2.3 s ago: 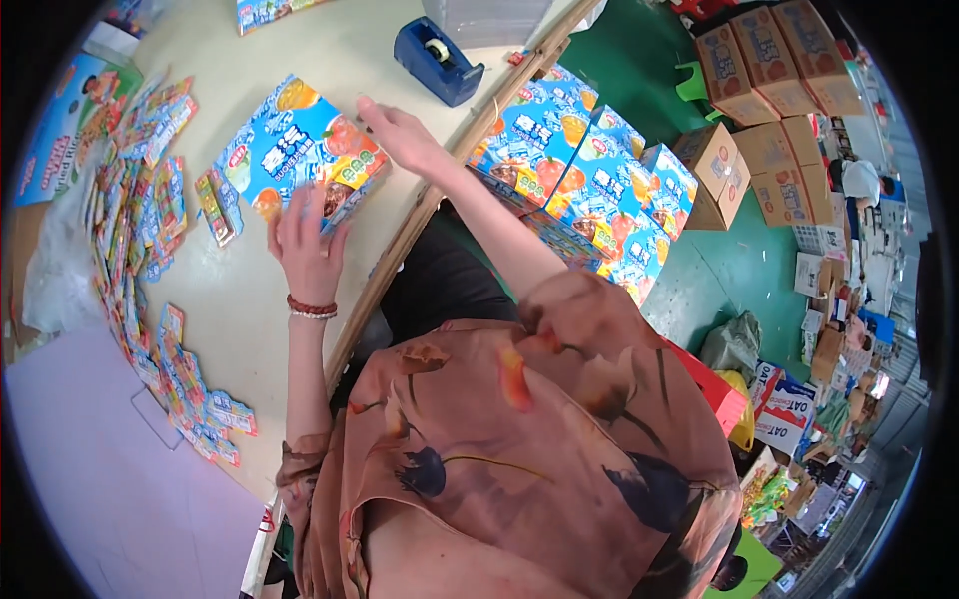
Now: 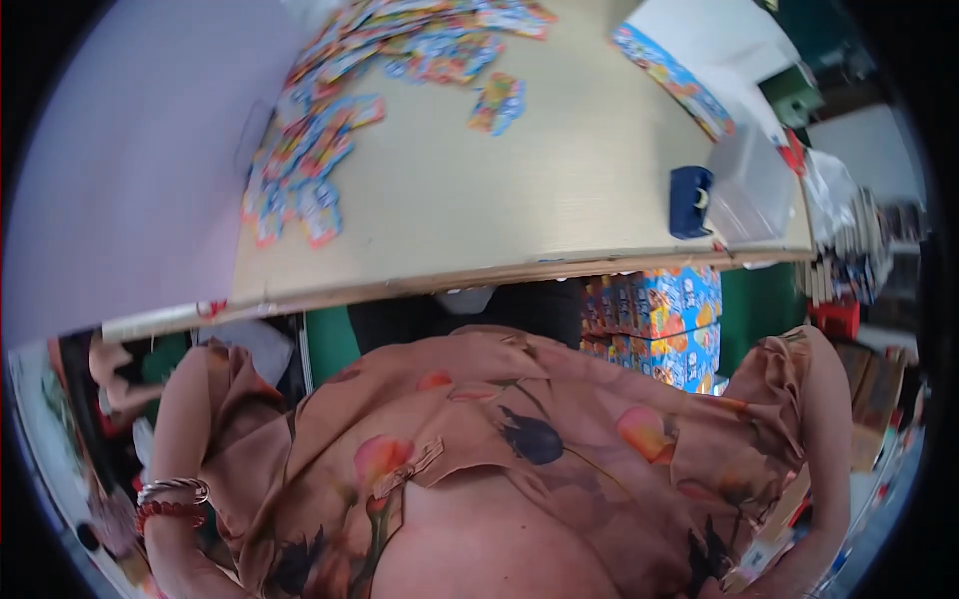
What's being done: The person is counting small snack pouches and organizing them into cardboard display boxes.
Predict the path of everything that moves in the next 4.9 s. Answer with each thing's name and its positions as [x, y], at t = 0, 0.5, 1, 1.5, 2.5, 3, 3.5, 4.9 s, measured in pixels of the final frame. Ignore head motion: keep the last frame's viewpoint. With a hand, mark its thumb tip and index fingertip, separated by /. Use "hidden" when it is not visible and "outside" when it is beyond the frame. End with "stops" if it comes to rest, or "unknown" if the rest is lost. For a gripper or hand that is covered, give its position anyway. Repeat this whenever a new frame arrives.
folding blue display box with white interior: [701, 57] [701, 57] [701, 57] [701, 57] [687, 39] [479, 61] [552, 101] [581, 144]
left hand: outside outside outside [522, 466]/[555, 455] [535, 177]/[538, 157] [460, 58]/[426, 63] [487, 122]/[464, 88] [552, 224]/[528, 209]
right hand: outside outside [681, 579]/[673, 575] [722, 202]/[688, 178] [669, 63]/[677, 60] [493, 99]/[500, 89] [560, 140]/[561, 129] [567, 151]/[557, 129]

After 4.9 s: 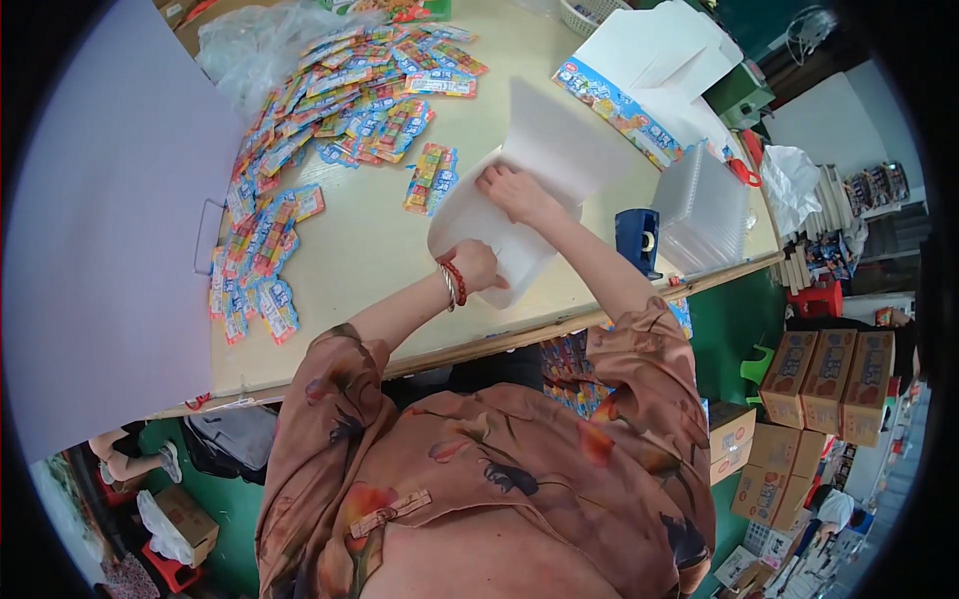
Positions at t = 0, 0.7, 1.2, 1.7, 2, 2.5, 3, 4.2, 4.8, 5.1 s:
folding blue display box with white interior: [512, 202] [534, 182] [527, 186] [527, 185] [531, 184] stops
clear ribbed plastic tray: [704, 205] [702, 201] [699, 200] [701, 199] [710, 191] [579, 233] [537, 209] hidden hidden hidden
bunch of colorful snack pouches: [267, 240] [267, 240] [267, 240] [267, 240] [267, 240] [267, 240] [267, 240] [267, 240] [272, 238] [314, 226]
colorful snack pouch: [304, 202] [304, 202] [304, 202] [304, 202] [304, 202] [304, 202] [304, 202] [304, 202] [304, 202] [325, 191]
left hand: [499, 285]/[473, 273] [515, 250]/[497, 228] [502, 253]/[488, 234] [504, 256]/[488, 241] [506, 255]/[491, 239] [513, 247]/[506, 233] [479, 291]/[495, 254] [376, 288]/[368, 240] [277, 246]/[252, 246] [323, 249]/[288, 241]
right hand: [504, 206]/[490, 186] [706, 241]/[711, 236] [707, 234]/[708, 235] [705, 232]/[711, 228] [754, 186]/[754, 182] [665, 171]/[676, 160] [548, 149]/[545, 143] [551, 170]/[542, 150] [288, 250]/[293, 219] [335, 245]/[345, 199]

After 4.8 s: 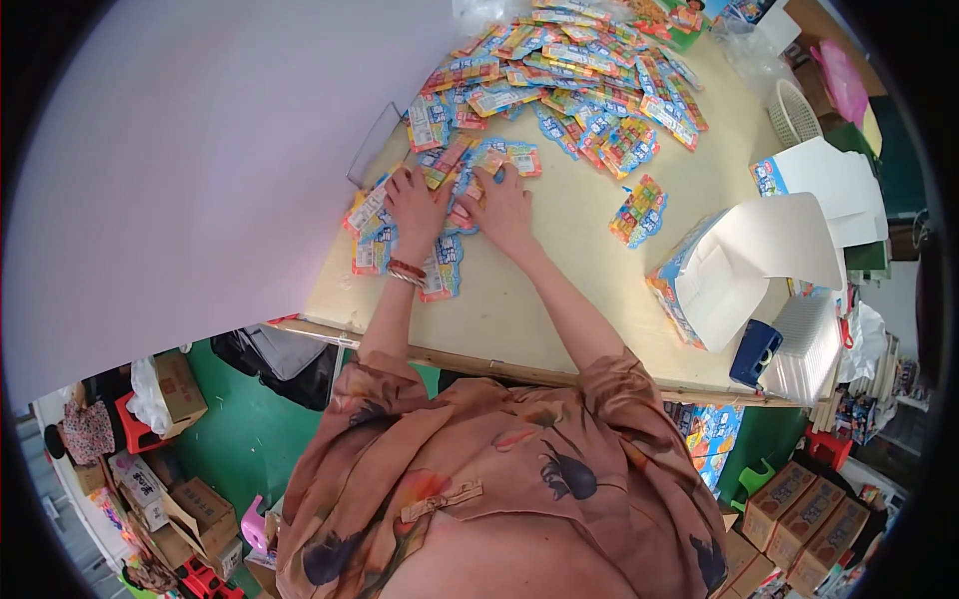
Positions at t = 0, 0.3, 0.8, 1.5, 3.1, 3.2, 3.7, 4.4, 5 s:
bunch of colorful snack pouches: [454, 177] [515, 192] [512, 202] [525, 227] [517, 256] [523, 259] [505, 269] [511, 284] [513, 283]
colorful snack pouch: hidden hidden hidden [485, 199] [485, 199] [485, 199] [486, 198] [502, 268] hidden
colorful snack pouch: [512, 157] [563, 175] [560, 179] [560, 179] [560, 179] [560, 179] [560, 179] [560, 179] [566, 200]
left hand: [450, 185]/[419, 171] [506, 217]/[471, 190] [505, 203]/[469, 172] [500, 244]/[489, 235] [512, 279]/[499, 248] [526, 291]/[513, 258] [483, 295]/[484, 269] [486, 297]/[463, 256] [493, 299]/[487, 269]
right hand: [467, 199]/[484, 168] [526, 222]/[555, 183] [537, 221]/[564, 215] [563, 229]/[563, 223] [568, 256]/[570, 227] [549, 250]/[553, 230] [522, 204]/[505, 172] [510, 261]/[503, 257] [542, 235]/[555, 180]

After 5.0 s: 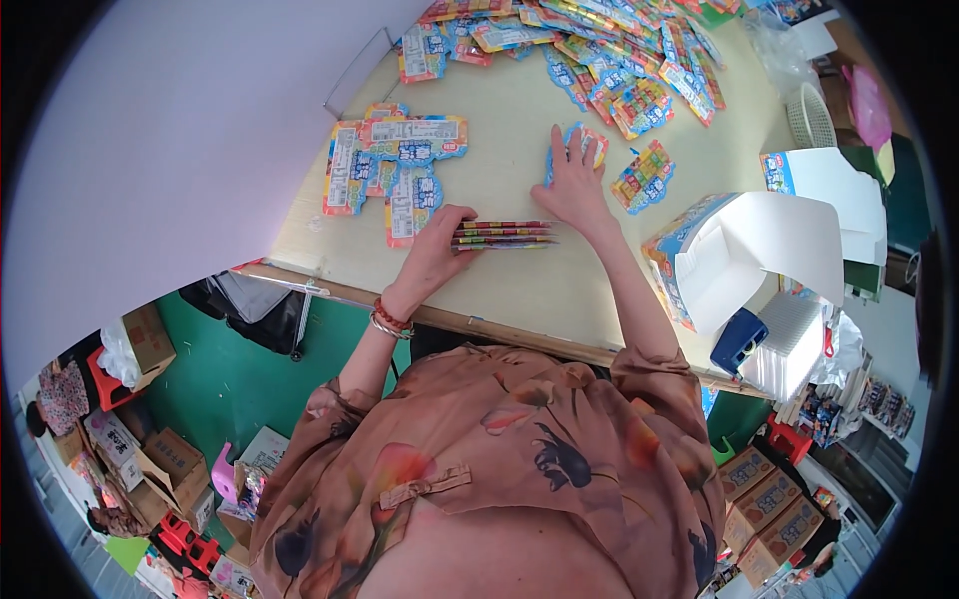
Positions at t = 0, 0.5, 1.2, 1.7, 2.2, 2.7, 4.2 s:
bunch of colorful snack pouches: [502, 235] [504, 225] [463, 271] [465, 275] [468, 275] [469, 277] [466, 267]
colorful snack pouch: [417, 138] [417, 138] [404, 131] [465, 253] hidden hidden hidden
colorful snack pouch: [412, 205] [412, 205] [412, 205] [412, 205] [415, 211] [472, 253] hidden
colorful snack pouch: hidden hidden hidden [383, 145] [383, 145] [383, 145] [408, 145]
left hand: [478, 249]/[474, 216] [480, 244]/[472, 204] [443, 295]/[436, 254] [442, 303]/[436, 257] [442, 305]/[436, 258] [445, 306]/[438, 260] [444, 294]/[430, 250]
right hand: [537, 185]/[559, 129] [593, 192]/[583, 166] [449, 144]/[428, 122] [466, 207]/[432, 195] [442, 204]/[413, 207] [374, 176]/[340, 173] [427, 152]/[390, 151]

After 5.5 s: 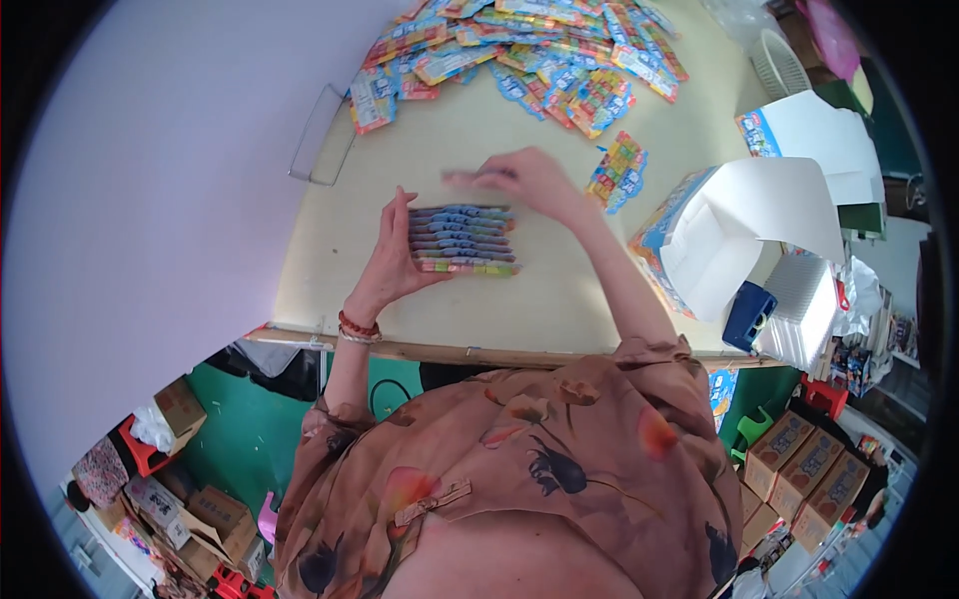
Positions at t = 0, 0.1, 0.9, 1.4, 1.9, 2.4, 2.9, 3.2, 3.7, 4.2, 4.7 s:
bunch of colorful snack pouches: [462, 241] [460, 238] [472, 244] [477, 237] [473, 251] [482, 250] [488, 264] stops
colorful snack pouch: [479, 178] [456, 203] hidden hidden hidden hidden hidden hidden hidden hidden hidden
colorful snack pouch: [454, 61] [454, 61] [452, 63] [504, 169] [480, 206] hidden hidden hidden hidden hidden hidden
left hand: [454, 279]/[398, 185] [449, 277]/[398, 187] [461, 286]/[443, 204] [466, 282]/[425, 186] [471, 287]/[380, 212] [479, 290]/[407, 199] [484, 304]/[426, 216] [475, 300]/[425, 218] [475, 295]/[443, 213] stops
right hand: [479, 183]/[486, 180] [460, 192]/[464, 201] [467, 85]/[455, 73] [542, 185]/[526, 159] [526, 217]/[513, 216] [558, 240]/[542, 201] [547, 271]/[549, 215] [552, 263]/[543, 217] [548, 266]/[539, 217] [544, 261]/[538, 218] [541, 256]/[538, 219]

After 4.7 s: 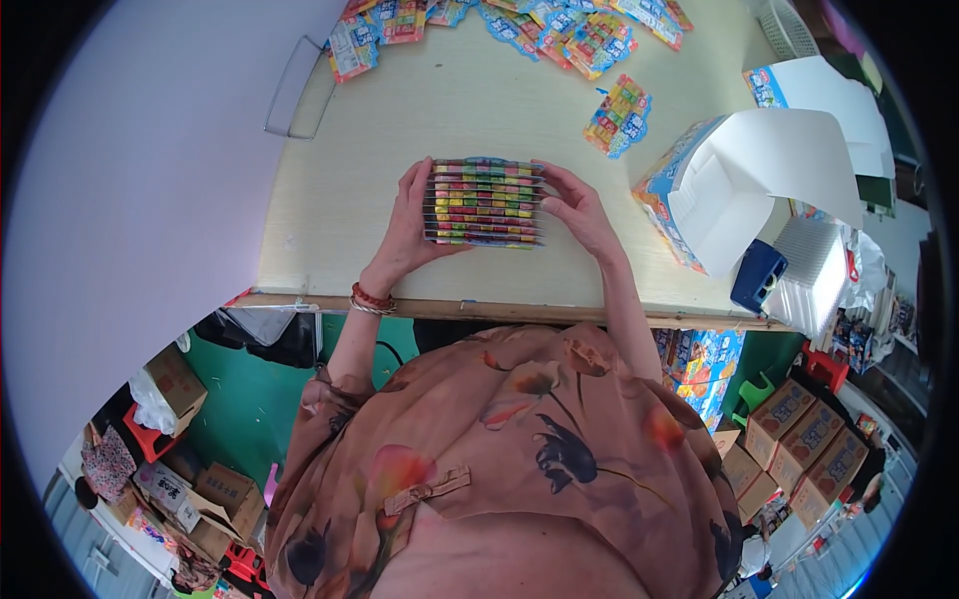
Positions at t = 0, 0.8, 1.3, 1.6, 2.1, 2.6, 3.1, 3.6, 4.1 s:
bunch of colorful snack pouches: [482, 202] [485, 196] [482, 194] [478, 197] [523, 209] [718, 208] [713, 215] [694, 214] [698, 212]
left hand: [471, 245]/[429, 157] [473, 249]/[426, 152] [478, 240]/[417, 147] [473, 241]/[413, 151] [507, 253]/[479, 154] [686, 218]/[725, 152] [685, 228]/[723, 162] [708, 212]/[713, 165] [678, 216]/[702, 173]
right hand: [540, 201]/[536, 163] [538, 183]/[540, 157] [532, 183]/[536, 150] [528, 238]/[532, 151] [546, 263]/[573, 186] [704, 256]/[759, 213] [706, 255]/[719, 253] [707, 248]/[714, 243] [711, 249]/[705, 241]

